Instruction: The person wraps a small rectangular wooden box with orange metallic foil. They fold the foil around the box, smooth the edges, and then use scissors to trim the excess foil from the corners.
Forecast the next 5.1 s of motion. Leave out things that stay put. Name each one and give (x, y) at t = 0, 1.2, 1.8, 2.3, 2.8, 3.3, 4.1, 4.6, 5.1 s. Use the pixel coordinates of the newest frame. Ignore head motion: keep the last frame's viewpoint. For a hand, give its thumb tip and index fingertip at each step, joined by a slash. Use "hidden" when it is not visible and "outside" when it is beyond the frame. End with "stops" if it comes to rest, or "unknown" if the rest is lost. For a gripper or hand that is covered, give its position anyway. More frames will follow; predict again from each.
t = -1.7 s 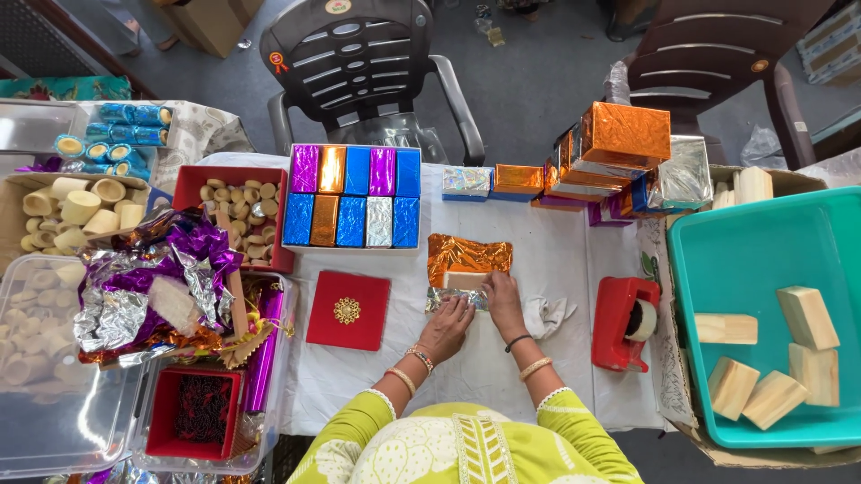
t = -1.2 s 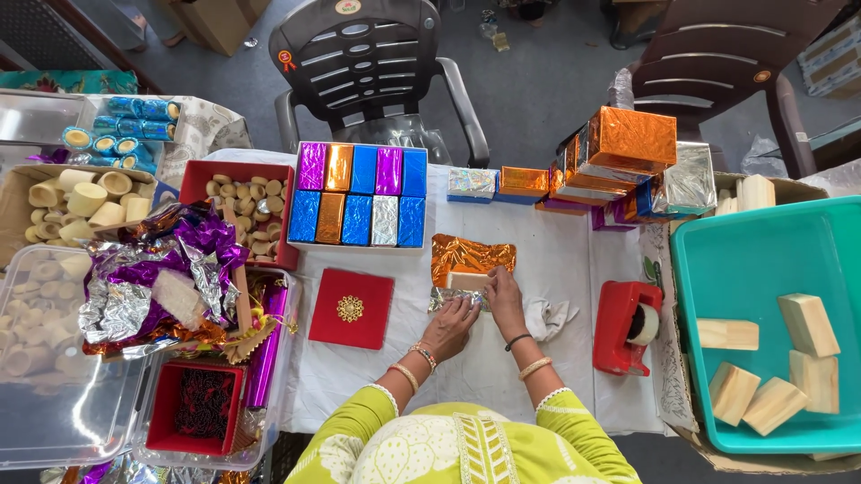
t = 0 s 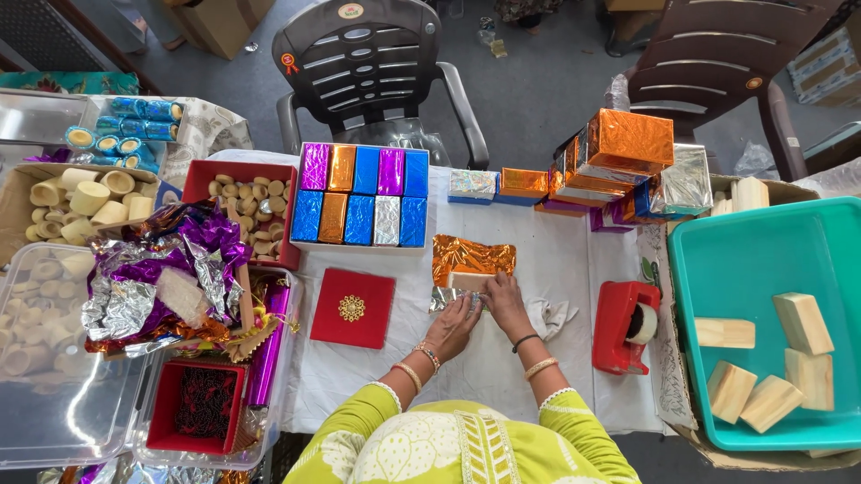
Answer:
orange metallic foil sheet: (474, 268) (472, 268) (472, 270) (470, 272) (461, 284) (473, 286) (472, 270) (472, 273) (469, 283)
right hand: (482, 297)/(486, 287) (515, 308)/(517, 299) (557, 314)/(562, 307) (476, 257)/(475, 237) (482, 274)/(476, 270) (485, 304)/(472, 287) (503, 255)/(504, 250) (484, 261)/(485, 253) (488, 291)/(477, 279)

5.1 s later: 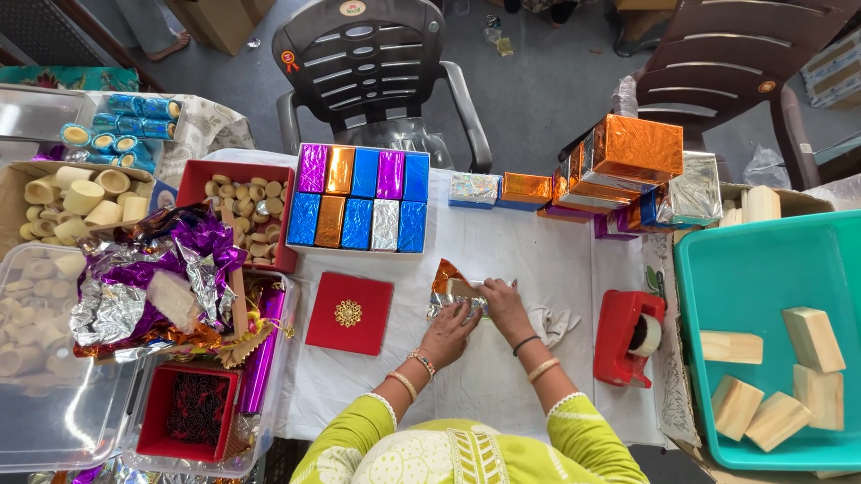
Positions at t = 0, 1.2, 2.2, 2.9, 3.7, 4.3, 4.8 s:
left hand: (461, 336)/(479, 308) (439, 280)/(441, 278) (461, 313)/(474, 296) stops
right hand: (486, 299)/(475, 286) (486, 312)/(476, 292) (514, 301)/(508, 286) (542, 294)/(542, 291) (509, 290)/(519, 280) (493, 293)/(498, 278) (482, 294)/(484, 292)

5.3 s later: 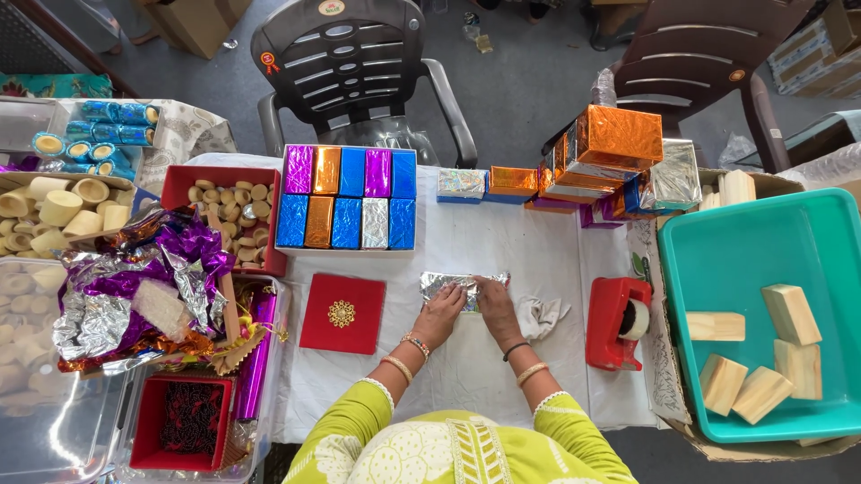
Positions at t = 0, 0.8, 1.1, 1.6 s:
orange metallic foil sheet: (464, 289) (467, 269) (466, 273) (467, 287)
small rectangular wooden box: hidden (466, 284) (465, 292) (462, 312)
left hand: (451, 308)/(463, 290) (437, 292)/(439, 269) (445, 307)/(434, 289) (437, 325)/(432, 320)
right hand: (481, 291)/(475, 277) (469, 306)/(482, 273) (473, 302)/(479, 280) (465, 321)/(484, 297)

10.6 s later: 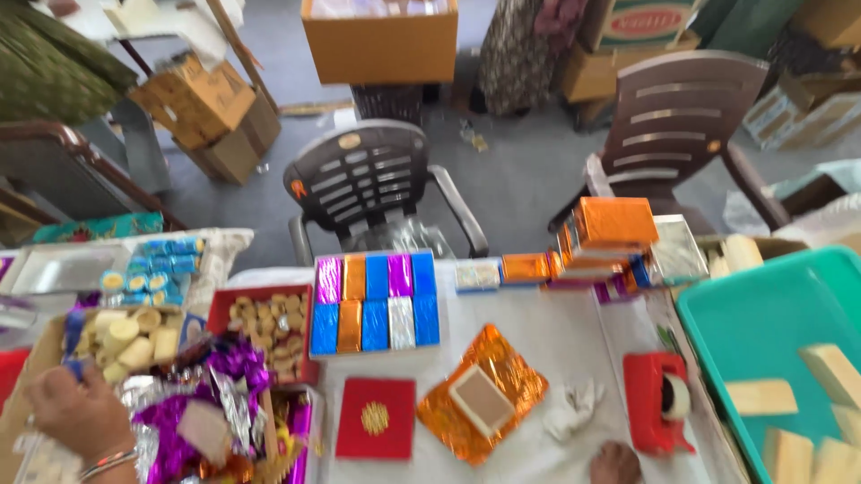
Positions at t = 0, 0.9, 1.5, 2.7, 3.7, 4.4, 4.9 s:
blue-handled scissors: (73, 360) (553, 440) (606, 421) (618, 418) (615, 446) outside outside
crumpled white cloth: (573, 410) (573, 410) (573, 410) (573, 410) (573, 410) (573, 410) (635, 379)
left hand: (90, 378)/(79, 389) (539, 482)/(545, 473) (489, 450)/(483, 440) (522, 377)/(529, 366) (565, 435)/(569, 428) (541, 443)/(558, 420) (627, 419)/(644, 384)
right hand: (602, 449)/(605, 444) (563, 429)/(539, 412) (596, 424)/(605, 395) (581, 435)/(587, 415) (611, 476)/(630, 440) outside outside

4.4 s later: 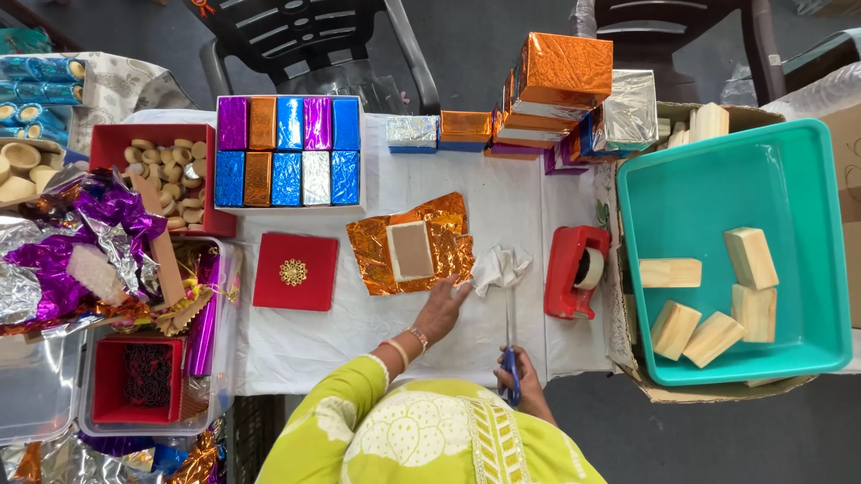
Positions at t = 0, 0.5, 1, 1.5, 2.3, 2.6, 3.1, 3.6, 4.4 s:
blue-handled scissors: (511, 352) (532, 368) (492, 351) (475, 334) (466, 328) (464, 323) (463, 319) (467, 322) (461, 315)
crumpled white cloth: (499, 269) (552, 247) (544, 255) stops
left hand: (453, 301)/(470, 281) (535, 281)/(556, 250) (442, 317)/(455, 296) (443, 321)/(454, 301) (446, 328)/(450, 301) (445, 329)/(449, 303) (443, 329)/(449, 302) (441, 323)/(449, 291) (440, 323)/(448, 286)
right hand: (497, 373)/(502, 346) (513, 381)/(524, 361) (477, 360)/(483, 351) (460, 336)/(469, 339) (450, 332)/(473, 334) (448, 326)/(470, 327) (446, 322)/(470, 323) (451, 327)/(470, 330) (443, 315)/(460, 321)

